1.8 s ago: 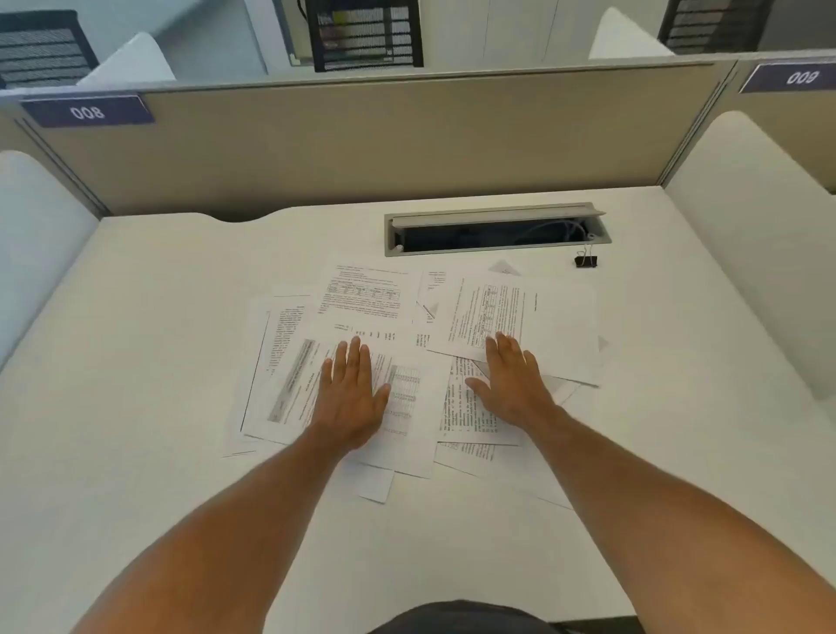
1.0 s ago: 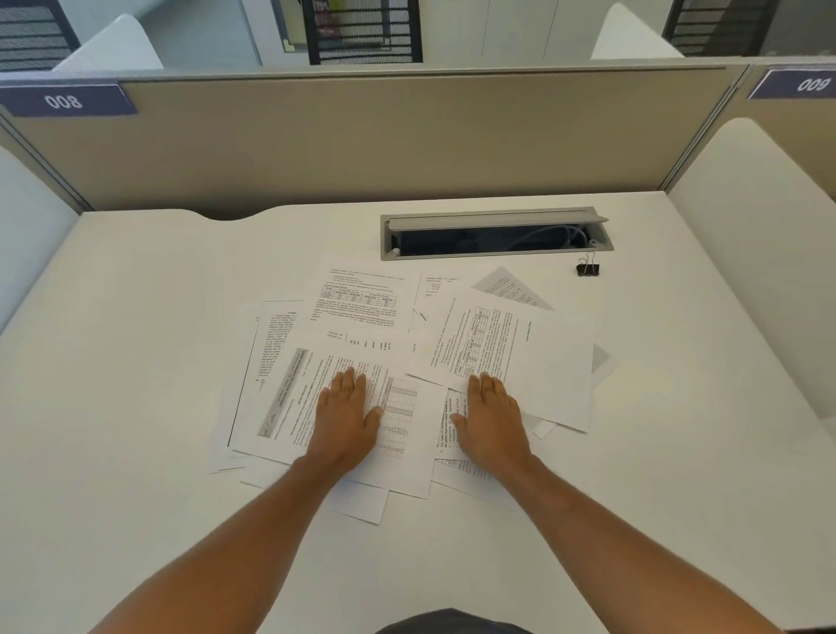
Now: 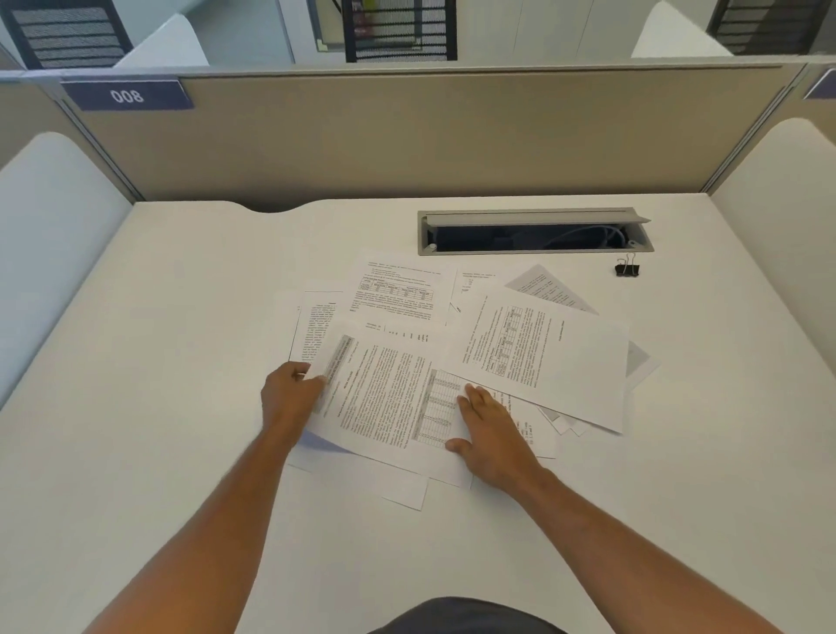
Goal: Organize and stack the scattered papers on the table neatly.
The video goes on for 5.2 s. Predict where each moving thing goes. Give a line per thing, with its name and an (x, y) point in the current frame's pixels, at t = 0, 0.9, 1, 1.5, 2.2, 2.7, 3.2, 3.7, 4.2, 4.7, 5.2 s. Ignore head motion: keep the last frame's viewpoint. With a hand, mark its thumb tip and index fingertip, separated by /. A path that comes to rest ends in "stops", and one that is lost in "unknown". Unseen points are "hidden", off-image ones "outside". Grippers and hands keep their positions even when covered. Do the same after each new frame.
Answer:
stack of printed papers: (538, 354) (544, 357) (543, 358) (477, 381) (428, 380) (435, 291) (440, 321) (412, 347) (416, 381) (421, 374) (424, 375)
printed sheet with gray header: (395, 399) (399, 393) (396, 391) (382, 355) hidden hidden hidden hidden hidden hidden hidden
densely printed gray sheets: (549, 289) (549, 289) (549, 289) (549, 289) (549, 289) (549, 289) (549, 289) (563, 341) (549, 347) (532, 354) (532, 356)
left hand: (323, 379)/(315, 372) (378, 419)/(364, 388) (372, 411)/(359, 380) (395, 386)/(385, 368) (376, 351)/(376, 340) (401, 303)/(395, 288) (403, 348)/(399, 327) (367, 363)/(365, 350) (376, 394)/(370, 380) (383, 386)/(376, 372) (385, 388)/(379, 373)
right hand: (448, 435)/(463, 388) (481, 396)/(504, 359) (492, 395)/(520, 363) (423, 407)/(454, 383) (470, 351)/(472, 334) (495, 308)/(494, 296) (488, 346)/(482, 324) (506, 387)/(539, 359) (514, 392)/(529, 373) (555, 353)/(601, 332) (555, 365)/(595, 339)

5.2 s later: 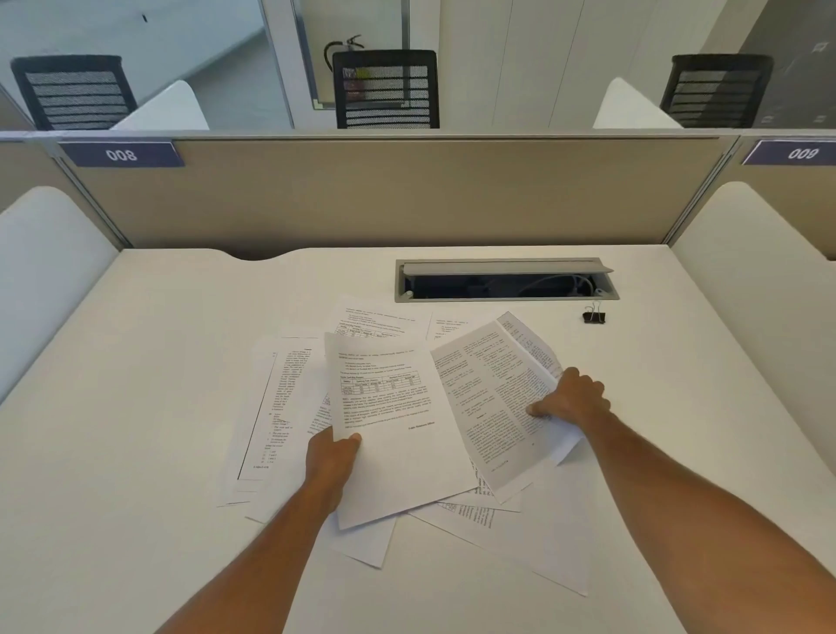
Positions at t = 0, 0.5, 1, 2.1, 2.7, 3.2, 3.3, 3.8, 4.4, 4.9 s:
stack of printed papers: (395, 424) (392, 420) (411, 424) (417, 398) (425, 377) (454, 351) (471, 377) (455, 458) (455, 458) (454, 440)
densely printed gray sheets: (503, 403) (497, 396) (477, 402) hidden hidden hidden hidden hidden hidden hidden
sheet with bold text: (416, 470) (416, 470) (416, 470) (416, 470) (416, 470) (410, 464) (404, 464) (373, 446) (373, 444) (367, 428)
left hand: (355, 436)/(350, 420) (355, 433)/(350, 418) (362, 429)/(362, 418) (370, 427)/(371, 393) (381, 419)/(359, 390) (371, 445)/(332, 419) (376, 459)/(334, 426) (368, 464)/(332, 418) (367, 457)/(331, 422) (321, 419)/(340, 401)
right hand: (525, 412)/(564, 385) (533, 393)/(537, 383) (489, 446)/(483, 429) (473, 397)/(470, 377) (464, 401)/(476, 373) (512, 369)/(506, 360) (522, 378)/(514, 374) (507, 430)/(498, 429) (506, 429)/(500, 427) (510, 413)/(508, 419)

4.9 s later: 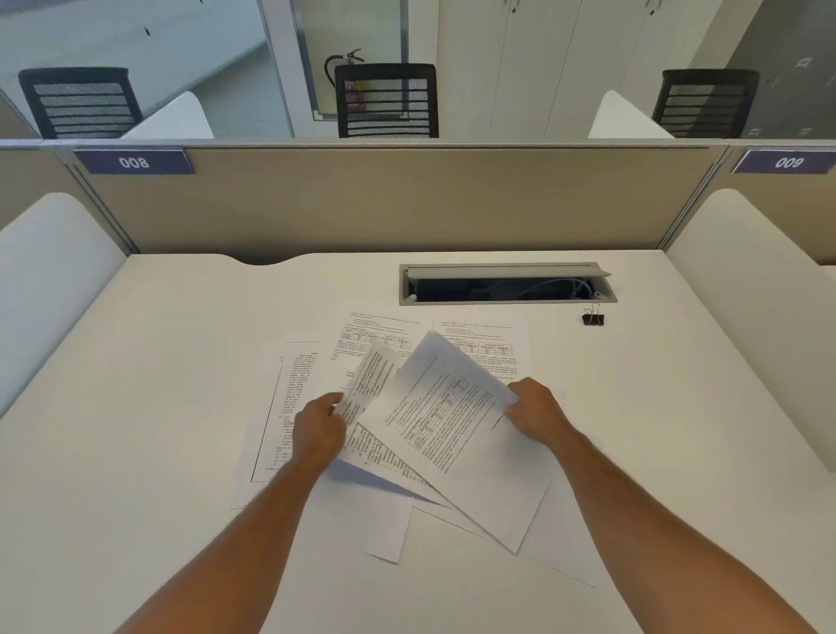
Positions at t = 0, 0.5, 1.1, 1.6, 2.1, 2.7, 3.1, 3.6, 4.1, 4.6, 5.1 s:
stack of printed papers: (460, 437) (443, 416) (469, 419) (425, 429) (394, 435) (396, 434) (395, 436) (396, 436) (398, 433) (417, 420) (432, 411)
printed sheets with small table: (483, 350) (483, 350) (483, 350) (483, 350) (486, 383) (488, 379) (488, 379) (482, 376) (501, 378) (518, 386) hidden
left hand: (331, 417)/(349, 400) (352, 374)/(365, 367) (348, 444)/(308, 417) (348, 420)/(350, 434) (339, 440)/(339, 423) (341, 440)/(337, 422) (341, 441)/(338, 424) (343, 443)/(338, 424) (345, 442)/(347, 418) (359, 432)/(363, 408) (380, 427)/(384, 401)
right hand: (515, 410)/(512, 415) (490, 388)/(494, 384) (512, 420)/(507, 411) (472, 429)/(470, 420) (492, 418)/(534, 397) (499, 424)/(528, 405) (500, 421)/(533, 397) (506, 421)/(527, 393) (523, 399)/(533, 390) (533, 429)/(528, 416) (491, 455)/(484, 440)

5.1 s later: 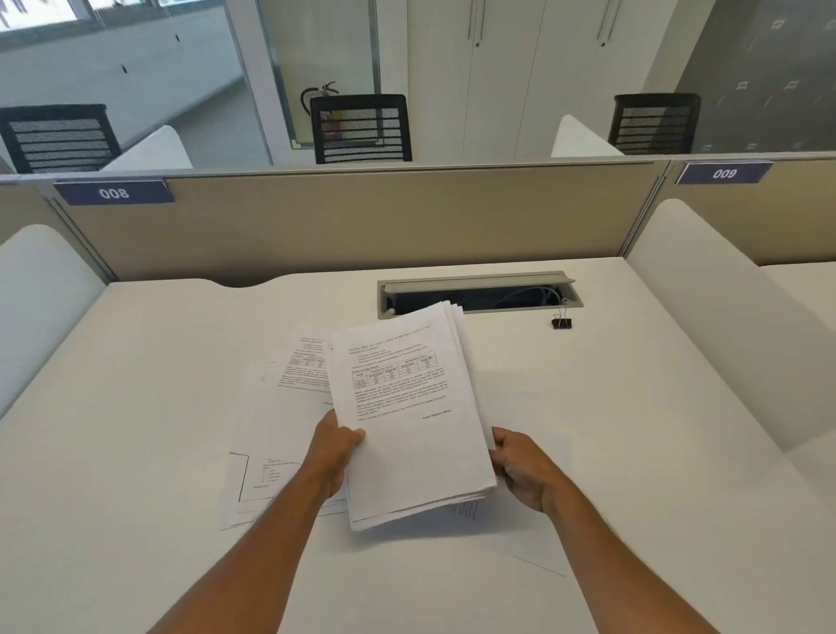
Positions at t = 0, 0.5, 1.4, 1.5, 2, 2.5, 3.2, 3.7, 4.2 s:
stack of printed papers: (410, 416) (424, 414) (441, 422) (440, 422) (442, 422) (441, 423) (442, 415) (409, 397) (383, 429)
printed sheets with table and border: (298, 412) (298, 412) (303, 394) (301, 394) (300, 394) (302, 392) (293, 366) (321, 416) hidden
left hand: (361, 435)/(365, 409) (367, 418)/(359, 406) (304, 432)/(253, 426) (305, 433)/(249, 427) (302, 431)/(253, 425) (296, 434)/(253, 419) (272, 386)/(265, 378) (319, 424)/(321, 410) (337, 444)/(341, 429)
right hand: (467, 453)/(461, 440) (466, 431)/(465, 413) (476, 442)/(478, 426) (476, 442)/(478, 426) (476, 443)/(478, 427) (475, 442)/(478, 427) (473, 437)/(475, 421) (445, 417)/(446, 403) (422, 444)/(419, 431)

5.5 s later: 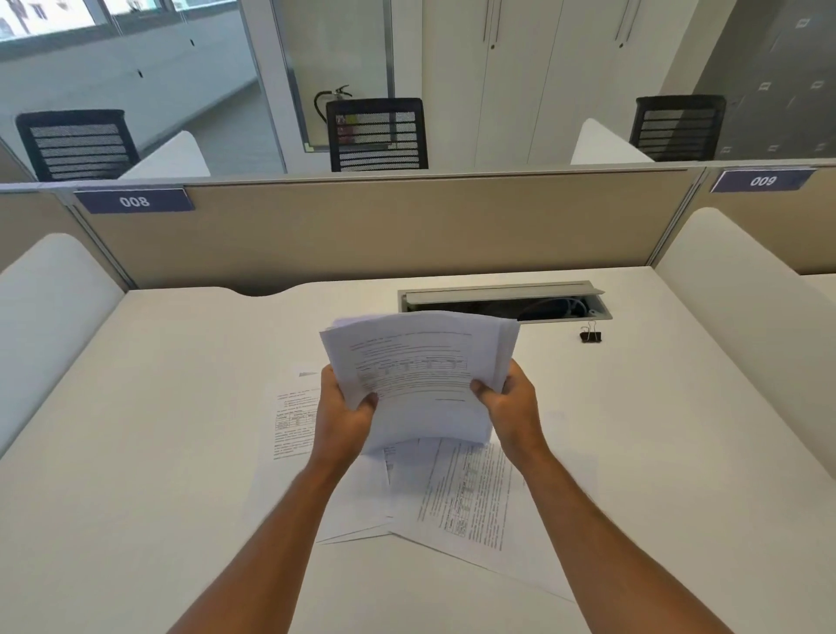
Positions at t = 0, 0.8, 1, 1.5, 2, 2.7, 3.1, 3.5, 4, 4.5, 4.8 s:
stack of printed papers: (422, 379) (416, 374) (438, 377) (455, 441) (454, 441) (454, 440) (456, 444) (432, 448) (434, 449) (446, 439) (449, 432)
printed sheets with small table: (303, 438) (303, 438) (303, 438) (317, 457) (318, 444) (297, 318) (385, 414) hidden hidden hidden hidden
printed sheet with gray header: hidden hidden hidden (390, 411) (390, 411) (390, 411) (390, 411) (390, 411) (348, 436) (338, 355) (370, 347)
left hand: (383, 394)/(358, 360) (373, 408)/(363, 395) (344, 427)/(324, 415) (330, 465)/(271, 453) (293, 435)/(282, 437) (267, 331)/(253, 322) (351, 410)/(347, 411) (384, 435)/(366, 439) (362, 461)/(315, 447) (298, 368)/(290, 372) (333, 371)/(331, 363)
right hand: (469, 380)/(477, 361) (468, 394)/(464, 376) (486, 390)/(482, 376) (498, 455)/(491, 437) (497, 454)/(491, 437) (497, 455)/(491, 437) (486, 447)/(481, 432) (486, 442)/(475, 444) (477, 454)/(497, 440) (491, 455)/(498, 433) (488, 447)/(493, 425)

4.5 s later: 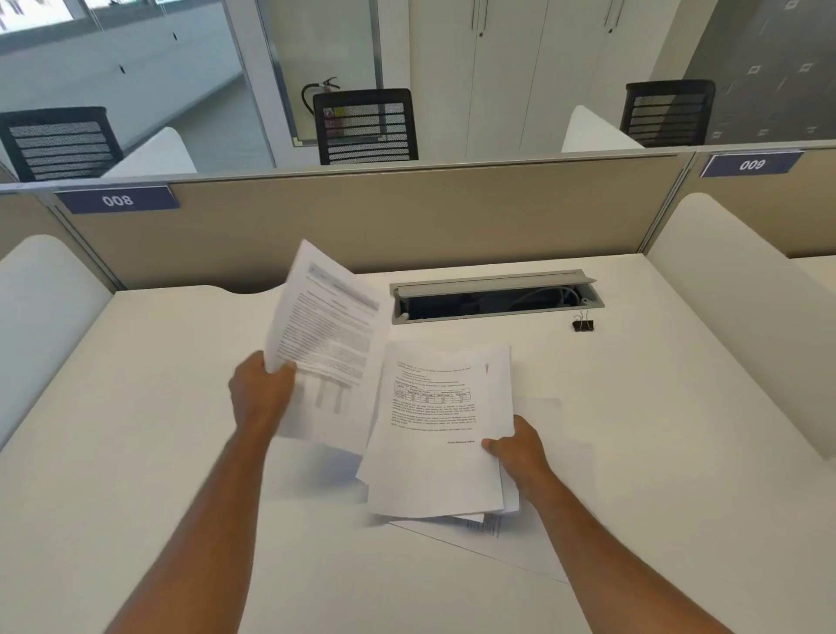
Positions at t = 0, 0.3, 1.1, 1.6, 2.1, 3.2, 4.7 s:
stack of printed papers: (440, 431) (443, 424) (420, 420) (425, 354) (437, 387) (437, 379) (341, 416)
printed sheet with gray header: (329, 350) (361, 342) hidden hidden hidden hidden hidden
white sheets with short text block: (486, 513) (486, 513) (486, 513) (486, 513) (486, 513) (486, 513) (499, 487)
left hand: (289, 365)/(281, 369) (324, 366)/(323, 358) (373, 417)/(376, 404) (385, 379)/(370, 349) (398, 410)/(376, 378) (392, 331)/(368, 323) (314, 441)/(306, 426)
right hand: (486, 446)/(492, 424) (482, 438)/(487, 416) (474, 412)/(470, 403) (482, 378)/(481, 355) (476, 395)/(482, 371) (475, 386)/(478, 365) (508, 457)/(511, 388)

